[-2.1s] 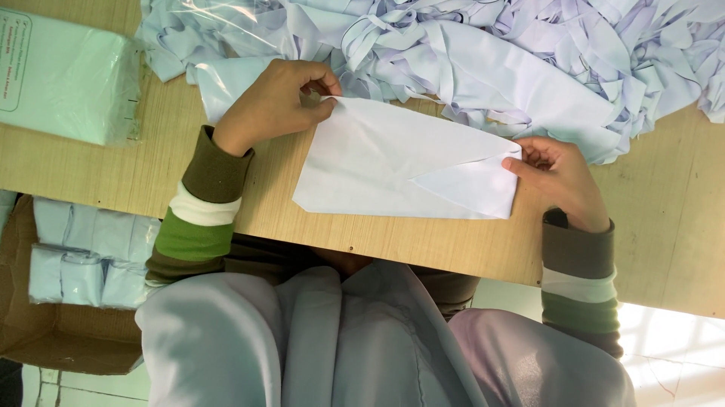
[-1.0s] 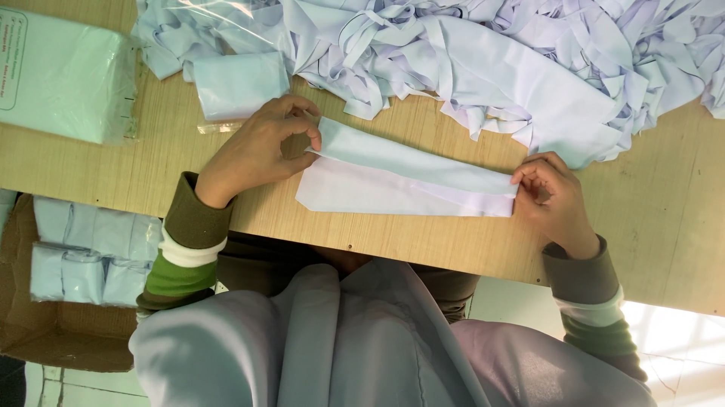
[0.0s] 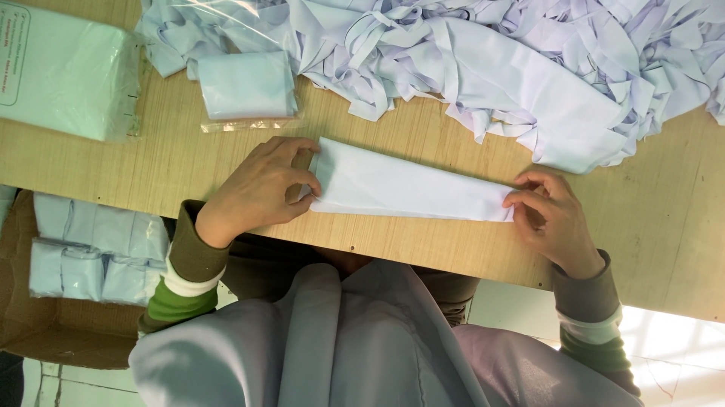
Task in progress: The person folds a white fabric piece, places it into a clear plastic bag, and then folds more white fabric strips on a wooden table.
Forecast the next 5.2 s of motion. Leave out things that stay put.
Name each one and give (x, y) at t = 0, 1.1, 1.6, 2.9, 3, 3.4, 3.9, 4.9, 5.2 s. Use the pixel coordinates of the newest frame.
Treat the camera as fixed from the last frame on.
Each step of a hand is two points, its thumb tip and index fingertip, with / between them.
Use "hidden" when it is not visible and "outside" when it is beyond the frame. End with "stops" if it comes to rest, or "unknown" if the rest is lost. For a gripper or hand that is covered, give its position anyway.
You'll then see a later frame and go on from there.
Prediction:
large white fabric piece: (535, 90) (535, 90) (535, 90) (515, 156) (529, 151) (577, 93) (528, 69) (416, 97) (443, 99)
left hand: (310, 197)/(313, 198) (364, 194)/(376, 154) (350, 173)/(370, 133) (494, 141)/(515, 107) (496, 133)/(513, 103) (450, 21)/(449, 6) outside (281, 53)/(268, 51) (350, 68)/(342, 43)
right hand: (524, 203)/(507, 206) (473, 224)/(459, 193) (474, 212)/(459, 181) (602, 122)/(567, 140) (630, 124)/(568, 127) (685, 124)/(688, 97) outside/(724, 78) (590, 86)/(590, 103) (588, 83)/(589, 99)

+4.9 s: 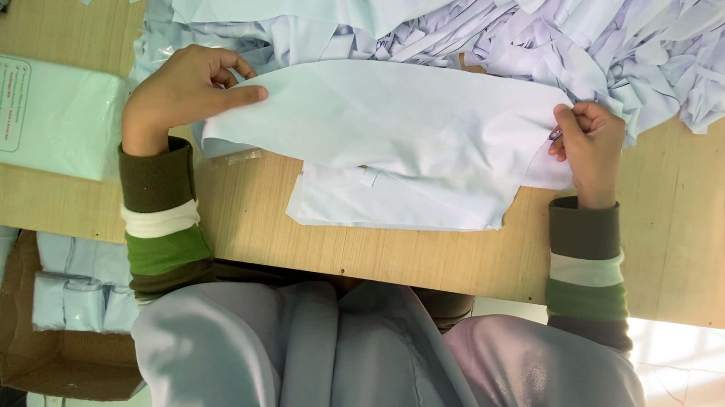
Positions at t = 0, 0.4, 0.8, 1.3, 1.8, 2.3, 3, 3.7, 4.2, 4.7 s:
large white fabric piece: (397, 124) (422, 125) (457, 137) (444, 128) (357, 110) (195, 110) (379, 146) (402, 212) (400, 192) (406, 191)
left hand: (263, 96)/(252, 93) (325, 110)/(316, 87) (434, 132)/(423, 107) (361, 104)/(339, 102) (326, 50)/(335, 31) (177, 45)/(188, 18) (318, 111)/(361, 103) (280, 182)/(298, 167) (306, 172)/(286, 181) (310, 180)/(297, 167)
right hand: (559, 107)/(561, 123) (558, 104)/(560, 119) (554, 105)/(556, 120) (540, 111)/(565, 94) (521, 116)/(525, 107) (390, 116)/(381, 114) (419, 175)/(403, 128) (529, 206)/(516, 181) (500, 156)/(503, 147) (505, 151)/(510, 138)

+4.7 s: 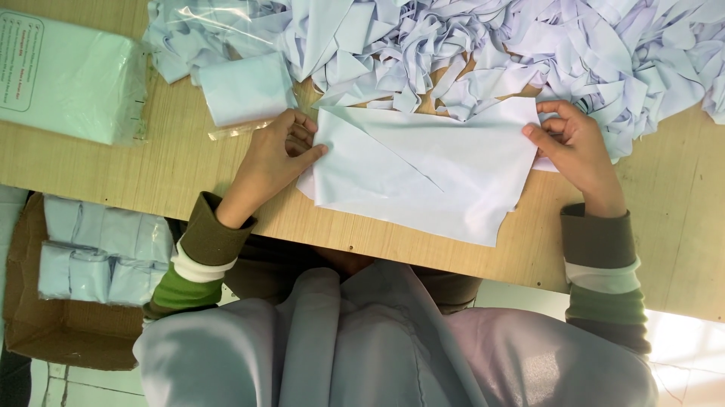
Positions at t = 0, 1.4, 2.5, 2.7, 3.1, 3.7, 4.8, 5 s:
large white fabric piece: (421, 167) (418, 168) (411, 164) (412, 166) (414, 172) (419, 170) (413, 204) (413, 202)
left hand: (327, 148)/(314, 135) (337, 123)/(330, 104) (315, 121)/(306, 129) (321, 123)/(310, 126) (326, 124)/(315, 121) (323, 122)/(316, 117) (310, 205)/(307, 199) (313, 194)/(311, 181)
right hand: (527, 128)/(532, 115) (537, 127)/(531, 117) (411, 182)/(420, 182) (413, 190)/(423, 193) (503, 138)/(518, 124) (535, 132)/(552, 134) (510, 244)/(500, 237) (527, 208)/(514, 199)

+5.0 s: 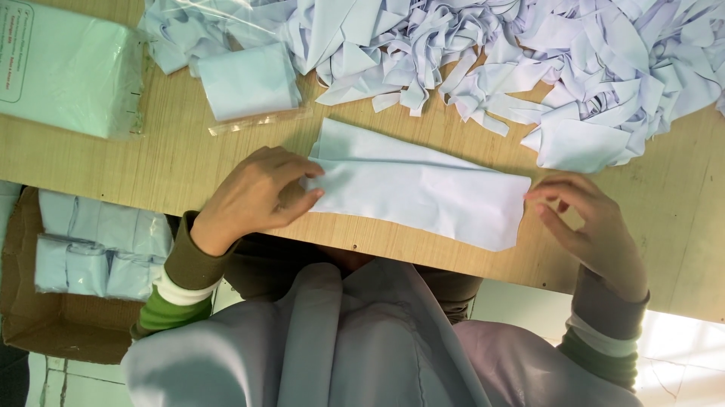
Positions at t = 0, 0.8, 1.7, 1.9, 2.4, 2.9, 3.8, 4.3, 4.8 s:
large white fabric piece: (417, 199) (422, 181) (421, 176) (419, 175) (423, 186) stops
wide white fabric strip: (580, 145) (580, 145) (580, 145) (580, 145) (580, 145) (580, 145) (562, 127) (544, 123) (471, 130)
left hand: (319, 194)/(316, 179) (333, 158)/(324, 142) (324, 152)/(319, 131) (322, 150)/(320, 126) (352, 169)/(356, 125) (349, 173)/(361, 126) (521, 154)/(549, 102) (512, 120)/(518, 101) (381, 104)/(397, 114)
right hand: (538, 209)/(525, 200) (523, 179)/(535, 173) (516, 171)/(531, 148) (511, 173)/(526, 148) (463, 199)/(457, 162) (458, 203)/(450, 167) (554, 131)/(557, 122) (533, 126)/(527, 113) (514, 146)/(522, 141)

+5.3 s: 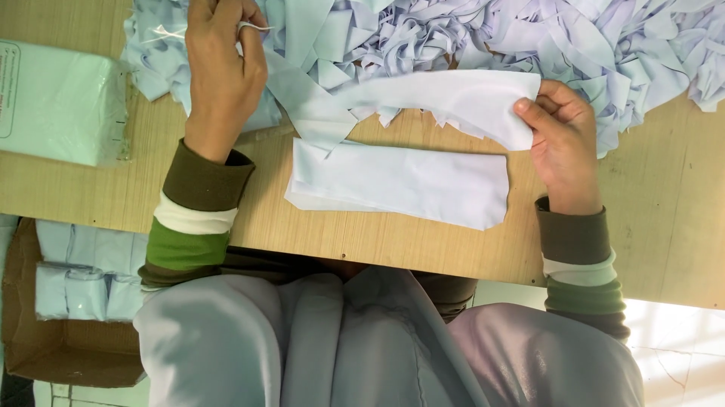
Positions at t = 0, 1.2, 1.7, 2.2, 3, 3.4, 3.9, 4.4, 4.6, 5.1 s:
wide white fabric strip: (453, 99) (471, 166) (432, 154) (408, 177) (391, 180) (385, 179) (428, 171) stops
triangular white fabric scrap: (312, 107) (312, 107) (312, 107) (312, 107) (312, 107) (312, 107) (313, 110) (343, 75) (284, 110) (304, 147)
left hand: (239, 33)/(263, 33) (409, 174)/(424, 108) (367, 153)/(360, 150) (326, 167)/(319, 174) (288, 180)/(275, 173) (287, 176)/(272, 169) (284, 110)/(282, 90) (304, 107)/(296, 77) (334, 135)/(313, 112) (315, 151)/(331, 128)
right hand: (518, 103)/(519, 87) (530, 156)/(524, 144) (525, 146)/(524, 140) (483, 180)/(493, 157) (470, 209)/(471, 190) (464, 194)/(468, 178) (363, 101)/(376, 91) (389, 67)/(390, 68) (324, 150)/(309, 133) (361, 138)/(329, 126)

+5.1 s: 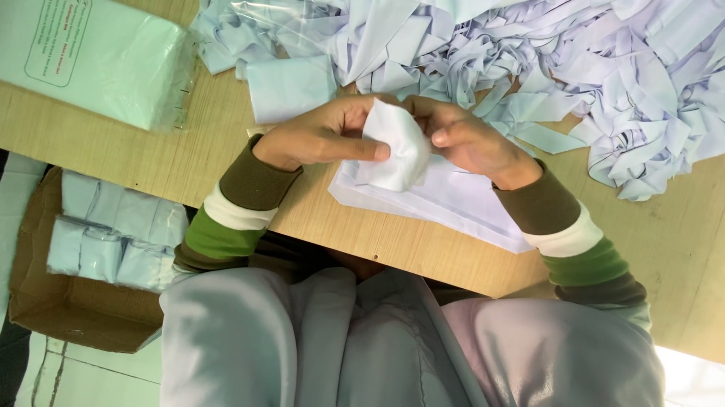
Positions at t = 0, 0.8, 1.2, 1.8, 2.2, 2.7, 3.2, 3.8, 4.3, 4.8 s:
triangular white fabric scrap: (394, 145) (412, 174) (412, 176) (431, 180) stops
long narrow white fabric strip: hidden hidden hidden hidden hidden (539, 88) (535, 104) (541, 99) (540, 122) (539, 140)
left hand: (388, 150)/(408, 130) (361, 167)/(339, 154) (360, 170)/(327, 173) (424, 203)/(443, 150) (426, 205)/(445, 150) (514, 129)/(520, 101) (474, 130)/(488, 124) (498, 145)/(508, 148) (506, 181)/(519, 188) (478, 88)/(538, 48)
right hand: (433, 144)/(398, 127) (504, 208)/(512, 218) (504, 206)/(521, 211) (446, 213)/(442, 169) (451, 212)/(448, 167) (535, 133)/(540, 98) (523, 154)/(513, 152) (542, 147)/(560, 123) (543, 160)/(532, 148) (548, 217)/(545, 218)

